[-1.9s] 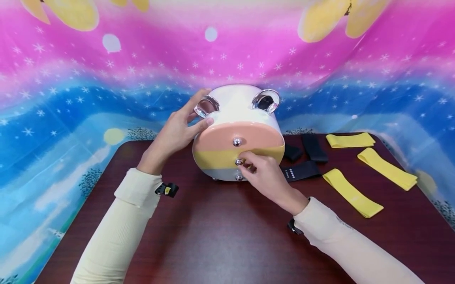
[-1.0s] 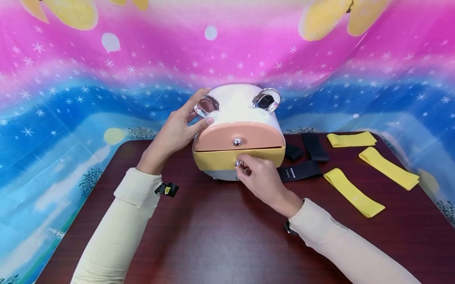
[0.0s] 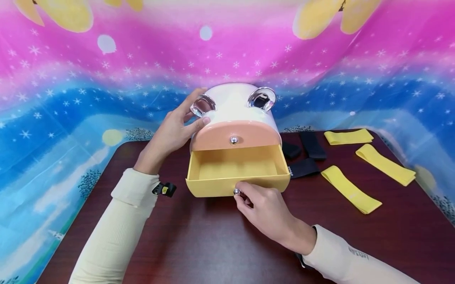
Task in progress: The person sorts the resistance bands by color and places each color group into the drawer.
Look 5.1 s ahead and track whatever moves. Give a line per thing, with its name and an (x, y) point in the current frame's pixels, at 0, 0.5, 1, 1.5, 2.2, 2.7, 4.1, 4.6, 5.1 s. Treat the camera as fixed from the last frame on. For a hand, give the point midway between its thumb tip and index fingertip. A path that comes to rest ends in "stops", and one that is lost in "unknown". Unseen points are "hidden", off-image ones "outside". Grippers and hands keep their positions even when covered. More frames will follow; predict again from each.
black resistance band: (304, 168) (304, 168) (304, 168) (304, 168) (304, 168) (302, 167) (309, 145) hidden hidden
right hand: (239, 193) (239, 200) (248, 196) (315, 154) (318, 159) (314, 161) (320, 135) unknown

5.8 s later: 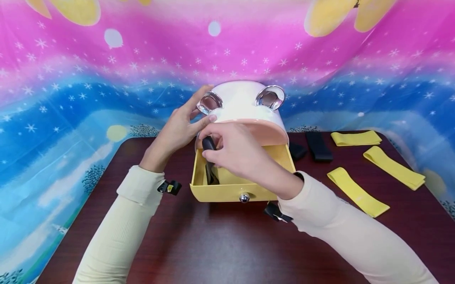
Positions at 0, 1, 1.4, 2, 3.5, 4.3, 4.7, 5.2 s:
black resistance band: (210, 162) (240, 175) stops
black resistance band: (318, 147) (318, 147) (318, 147) (318, 147) (317, 145) (326, 144) (331, 137) (323, 125)
right hand: (203, 147) (257, 159) (279, 150) (317, 142) (323, 155) (333, 132) (340, 118) (342, 101)

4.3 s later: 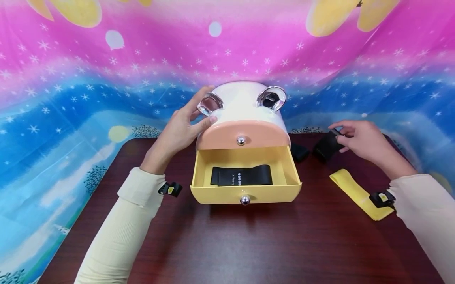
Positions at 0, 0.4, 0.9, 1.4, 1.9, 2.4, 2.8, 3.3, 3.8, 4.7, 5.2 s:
black resistance band: (328, 145) (333, 138) (325, 127) (271, 147) (226, 157) (224, 165) (235, 174) (237, 176) stops
right hand: (336, 133) (343, 119) (345, 101) (282, 122) (229, 141) (226, 149) (250, 159) (262, 162) (282, 153) (313, 148) (309, 152)

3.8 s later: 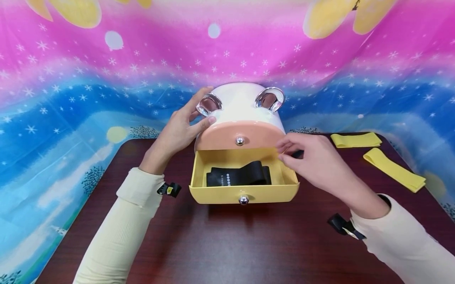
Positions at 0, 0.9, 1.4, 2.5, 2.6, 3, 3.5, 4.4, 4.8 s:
black resistance band: (298, 152) (298, 152) (298, 152) (301, 153) (302, 153) (305, 152) (311, 155) (316, 132) (284, 141)
right hand: (280, 153) (310, 149) (306, 153) (307, 155) (308, 154) (313, 148) (317, 140) (332, 108) (298, 116)

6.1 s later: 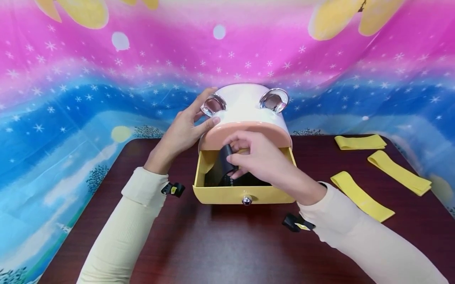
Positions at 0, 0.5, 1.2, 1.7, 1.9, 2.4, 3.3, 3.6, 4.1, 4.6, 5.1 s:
yellow drawer: (247, 190) (247, 190) (247, 190) (247, 190) (247, 190) (247, 190) (247, 180) (243, 162) (239, 158) (244, 157) (244, 157)
black resistance band: (225, 166) (236, 175) (239, 173) (239, 173) (239, 173) (239, 173) (239, 173) (239, 173) hidden hidden hidden
right hand: (226, 152) (251, 161) (269, 162) (272, 170) (269, 177) (256, 202) (247, 192) (245, 173) (243, 162) (252, 168) (246, 178)

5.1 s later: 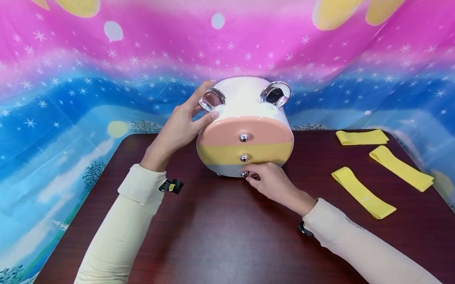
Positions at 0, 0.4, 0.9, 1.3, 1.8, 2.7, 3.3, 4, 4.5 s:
pale gray-green drawer: (240, 170) (238, 170) (238, 170) (236, 171) (237, 170) (245, 182) (245, 186) stops
right hand: (246, 175) (244, 175) (245, 175) (245, 177) (246, 177) (245, 204) (244, 213) (277, 196) (326, 176)

